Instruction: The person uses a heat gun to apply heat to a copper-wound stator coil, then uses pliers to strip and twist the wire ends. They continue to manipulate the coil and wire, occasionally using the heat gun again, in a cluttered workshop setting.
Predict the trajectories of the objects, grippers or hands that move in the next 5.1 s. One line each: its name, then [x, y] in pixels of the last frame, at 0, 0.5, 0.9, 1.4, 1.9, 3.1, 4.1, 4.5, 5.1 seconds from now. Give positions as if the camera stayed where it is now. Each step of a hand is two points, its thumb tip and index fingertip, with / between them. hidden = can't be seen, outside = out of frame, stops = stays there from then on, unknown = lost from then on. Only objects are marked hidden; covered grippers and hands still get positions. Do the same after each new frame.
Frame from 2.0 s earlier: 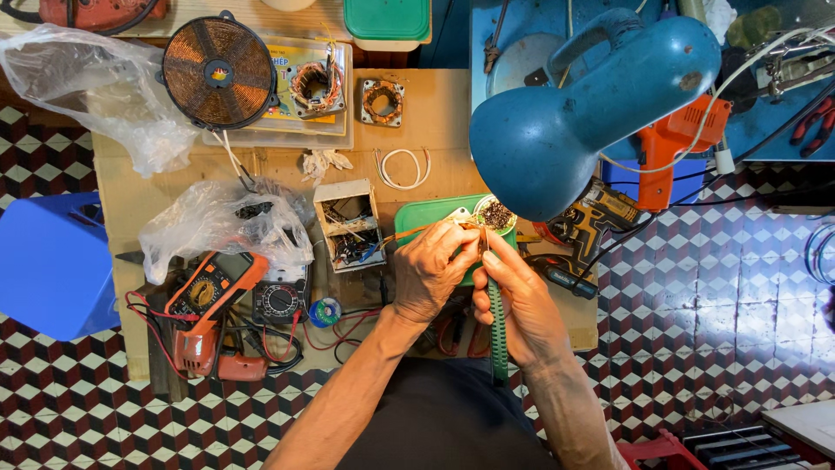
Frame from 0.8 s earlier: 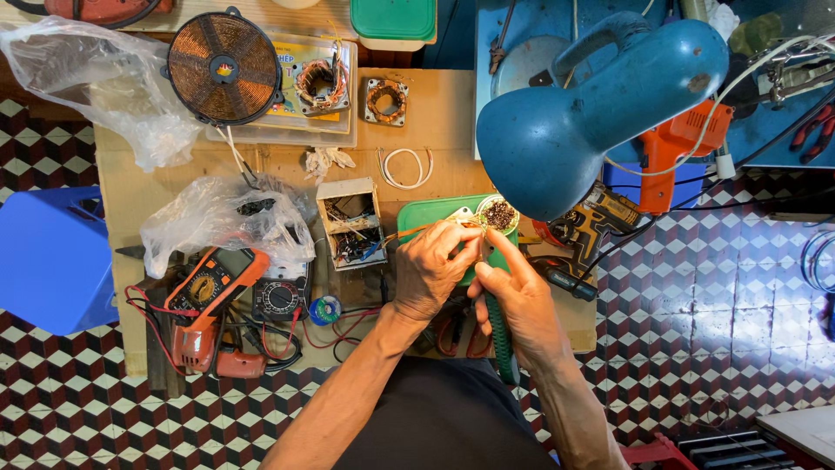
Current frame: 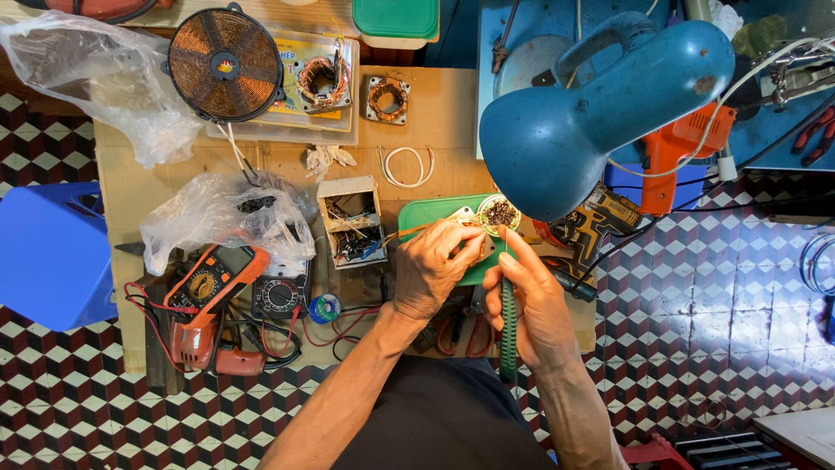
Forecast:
green utility knife: [508, 319] [495, 318] [502, 319] [507, 318] [508, 318] [527, 302] hidden hidden hidden
right hand: [510, 258]/[501, 228] [491, 260]/[482, 228] [501, 261]/[486, 232] [502, 261]/[493, 233] [493, 267]/[487, 232] [521, 245]/[506, 245] [493, 235]/[496, 230] [492, 233]/[496, 224] [491, 234]/[494, 224]

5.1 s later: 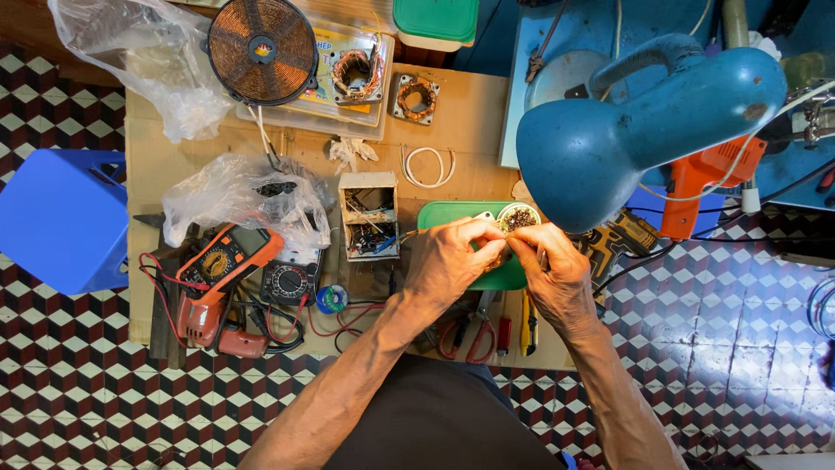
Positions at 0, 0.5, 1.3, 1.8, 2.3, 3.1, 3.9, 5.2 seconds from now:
green utility knife: hidden hidden [523, 345] [512, 338] [515, 334] [516, 333] [531, 329] [528, 328]
right hand: [513, 243]/[517, 234] [515, 245]/[518, 234] [532, 281]/[517, 253] [512, 278]/[506, 246] [515, 271]/[501, 246] [512, 275]/[498, 245] [528, 272]/[517, 243] [520, 271]/[499, 247]

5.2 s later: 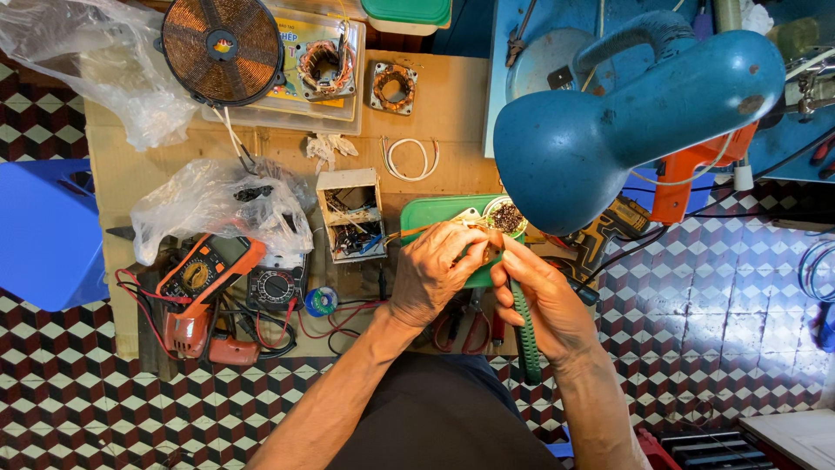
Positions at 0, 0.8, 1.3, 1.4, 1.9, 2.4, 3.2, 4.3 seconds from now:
right hand: [512, 259]/[489, 234] [509, 263]/[488, 236] [516, 265]/[501, 228] [509, 267]/[497, 227] [503, 257]/[490, 227] [521, 252]/[506, 221] [500, 260]/[488, 228] [542, 255]/[515, 249]

